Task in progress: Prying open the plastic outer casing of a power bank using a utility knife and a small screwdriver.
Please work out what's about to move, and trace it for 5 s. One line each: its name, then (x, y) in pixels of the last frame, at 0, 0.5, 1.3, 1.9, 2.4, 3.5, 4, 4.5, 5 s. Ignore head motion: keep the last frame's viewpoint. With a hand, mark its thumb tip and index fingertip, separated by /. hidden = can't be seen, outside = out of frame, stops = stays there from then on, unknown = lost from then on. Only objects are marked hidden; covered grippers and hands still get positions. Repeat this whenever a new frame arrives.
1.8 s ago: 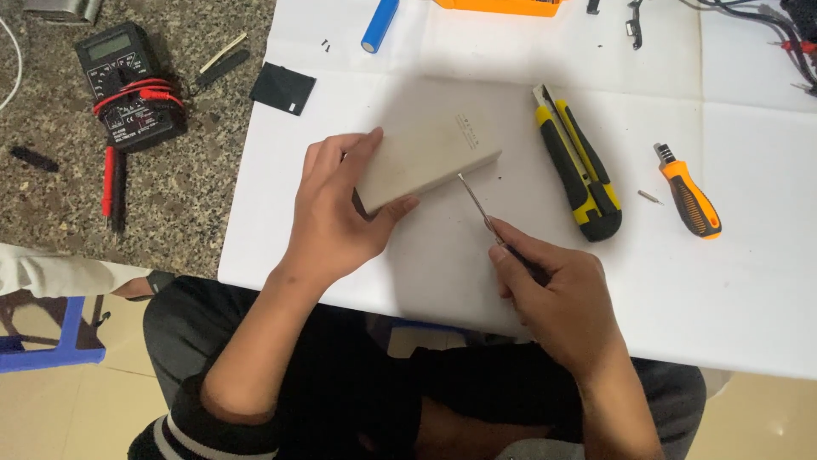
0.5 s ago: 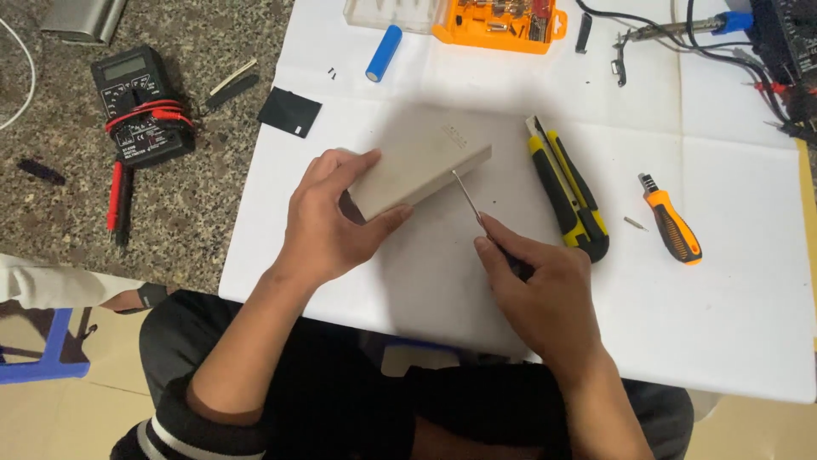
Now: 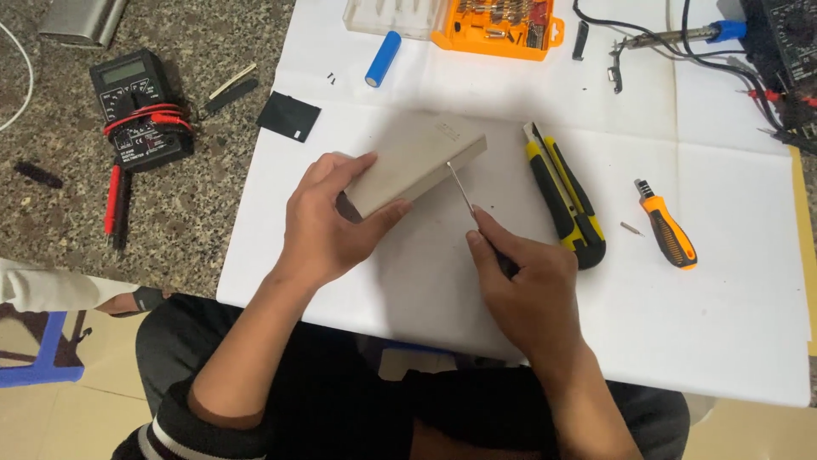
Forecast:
white plastic power bank: (411, 161) (414, 169) (413, 177) (418, 187) stops
blue-handled screwdriver: (492, 238) (498, 246) (624, 231) (648, 240) stops
yellow and black utility knife: (564, 198) (564, 198) (564, 198) (546, 213) (556, 230) (495, 226) (494, 227) (480, 243) (476, 267)
left hand: (403, 210)/(371, 163) (406, 215)/(373, 160) (416, 229)/(380, 161) (425, 261)/(413, 197) (428, 261)/(414, 194) (426, 257)/(415, 193) (423, 259)/(415, 191) (418, 254)/(419, 195) (417, 252)/(417, 199)
right hand: (481, 234)/(484, 210) (484, 245)/(485, 223) (606, 206)/(630, 185) (563, 193)/(531, 188) (542, 241)/(549, 204) (494, 216)/(500, 187) (491, 215)/(498, 188) (473, 234)/(475, 197) (470, 261)/(466, 222)

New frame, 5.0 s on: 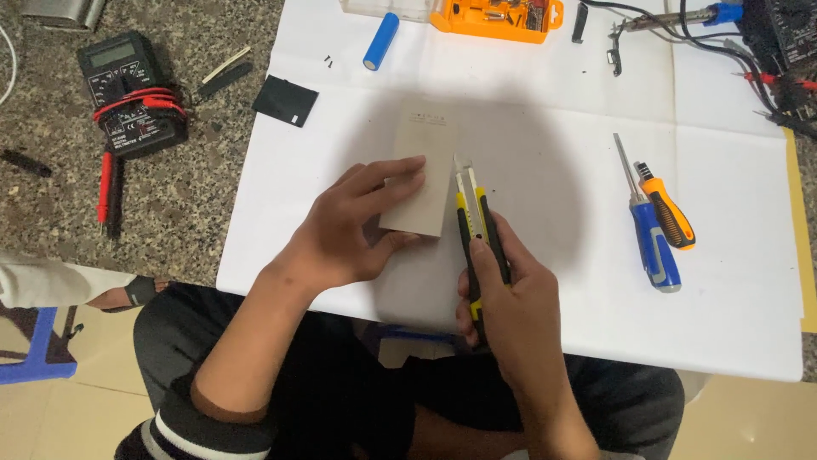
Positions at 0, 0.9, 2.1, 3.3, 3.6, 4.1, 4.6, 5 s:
yellow and black utility knife: (480, 249) (474, 301) (515, 316) (506, 307) (520, 284) (527, 275) (521, 273) (504, 274)
left hand: (420, 236)/(421, 181) (417, 237)/(422, 179) (392, 211)/(463, 181) (407, 200)/(469, 164) (432, 230)/(470, 156) (445, 233)/(471, 161) stops
right hand: (474, 243)/(470, 204) (469, 311)/(474, 262) (517, 313)/(510, 270) (511, 303)/(506, 261) (530, 274)/(515, 246) (538, 261)/(536, 277) (533, 264)/(523, 269) (512, 261)/(494, 254)

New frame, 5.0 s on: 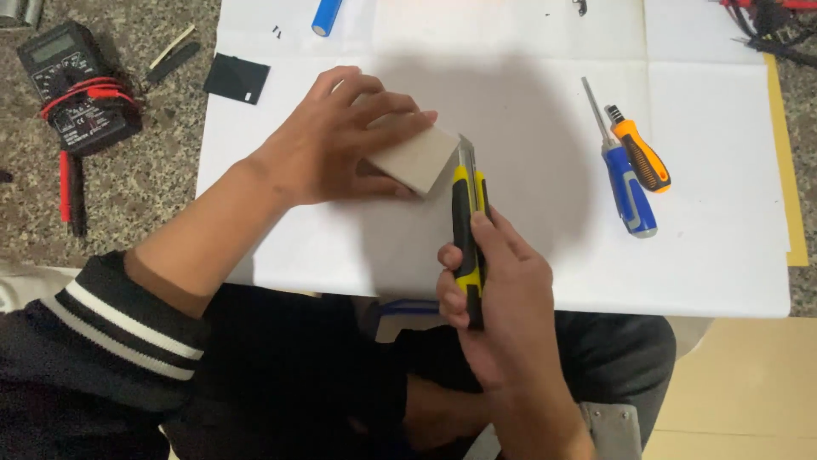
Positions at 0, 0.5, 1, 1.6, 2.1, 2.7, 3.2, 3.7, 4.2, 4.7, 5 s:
yellow and black utility knife: (470, 230) (494, 233) (477, 229) (476, 231) (472, 238) (461, 260) (455, 280) (454, 281) (451, 279) (437, 284) (482, 285)
left hand: (410, 195)/(430, 117) (411, 195)/(427, 115) (414, 193)/(423, 112) (414, 191)/(423, 111) (415, 191)/(424, 112) (414, 192)/(423, 112) (417, 192)/(423, 112) (418, 193)/(422, 112) (416, 191)/(422, 111) (416, 188)/(422, 110) (391, 182)/(401, 97)
right hand: (475, 215)/(459, 211) (494, 225)/(500, 190) (480, 234)/(487, 193) (482, 234)/(492, 195) (475, 244)/(481, 200) (460, 268)/(467, 224) (452, 292)/(466, 242) (450, 297)/(464, 245) (445, 301)/(470, 251) (433, 311)/(455, 257) (478, 302)/(497, 254)

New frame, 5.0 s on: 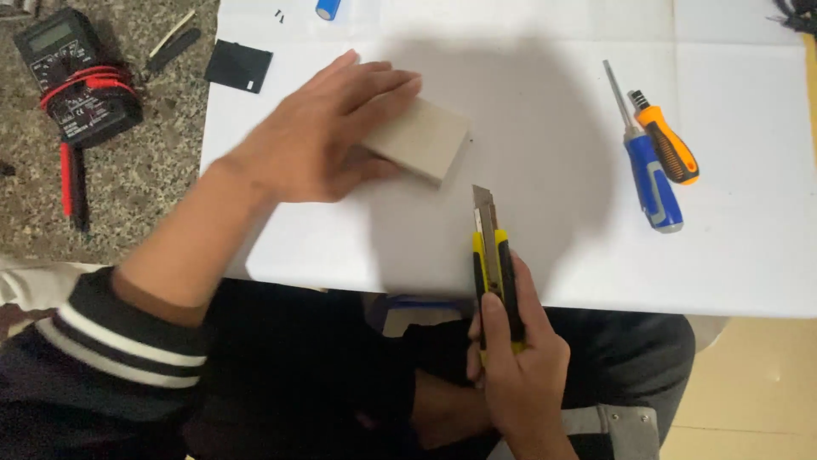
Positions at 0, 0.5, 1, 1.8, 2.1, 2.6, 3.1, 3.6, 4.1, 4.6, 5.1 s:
yellow and black utility knife: (494, 282) (509, 239) (484, 187) (474, 189) (472, 188) (459, 204) (446, 222) (432, 239) (425, 257) (407, 293) (402, 309)
left hand: (399, 175)/(410, 84) (396, 195)/(363, 130) (384, 203)/(359, 144) (368, 209)/(364, 148) (344, 189)/(375, 151) (337, 188)/(375, 153) (347, 192)/(376, 154) (350, 195)/(375, 153) (346, 196)/(376, 153) (339, 191)/(374, 151) (334, 190)/(373, 151)
right hand: (490, 300)/(510, 249) (511, 245)/(520, 199) (486, 182)/(499, 145) (474, 188)/(484, 146) (472, 190)/(482, 145) (457, 208)/(468, 161) (442, 224)/(449, 179) (427, 245)/(449, 203) (417, 267)/(437, 220) (401, 304)/(424, 252) (396, 322)/(420, 268)

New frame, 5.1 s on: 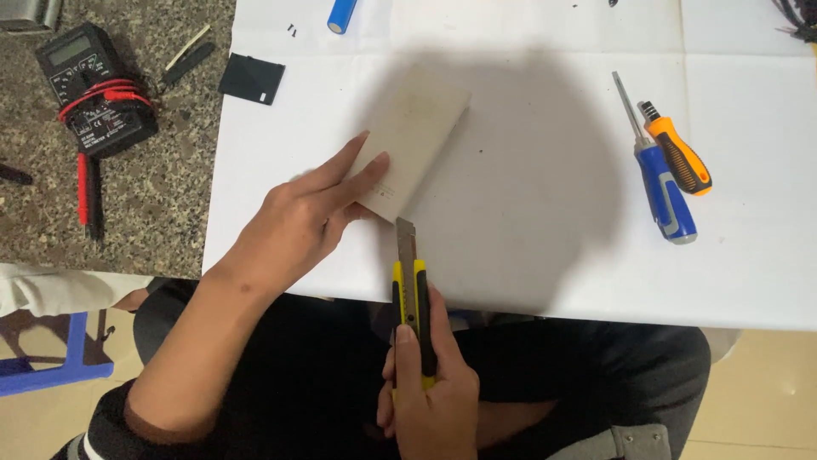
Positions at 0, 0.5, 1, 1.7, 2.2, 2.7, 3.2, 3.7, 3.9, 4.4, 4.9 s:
white plastic power bank: (410, 144) (410, 144) (409, 142) (405, 142) (406, 142) (408, 144) (408, 144) (406, 146) (405, 145) (410, 130) (442, 67)
yellow and black utility knife: (411, 318) (414, 319) (424, 306) (472, 206) (468, 205) (450, 245) (432, 274) (386, 335) (469, 316) (617, 186) outside
left hand: (345, 199)/(384, 161) (350, 201)/(384, 162) (355, 200)/(384, 162) (350, 201)/(381, 162) (350, 199)/(381, 163) (353, 199)/(383, 163) (352, 201)/(385, 162) (358, 202)/(386, 158) (357, 203)/(383, 158) (431, 166)/(394, 103) (481, 90)/(458, 19)
right hand: (405, 332)/(429, 277) (413, 331)/(431, 278) (422, 316)/(439, 266) (467, 208)/(470, 167) (466, 206)/(467, 168) (444, 253)/(453, 204) (424, 287)/(445, 237) (384, 356)/(401, 308) (465, 349)/(482, 299) (618, 193)/(611, 154) outside

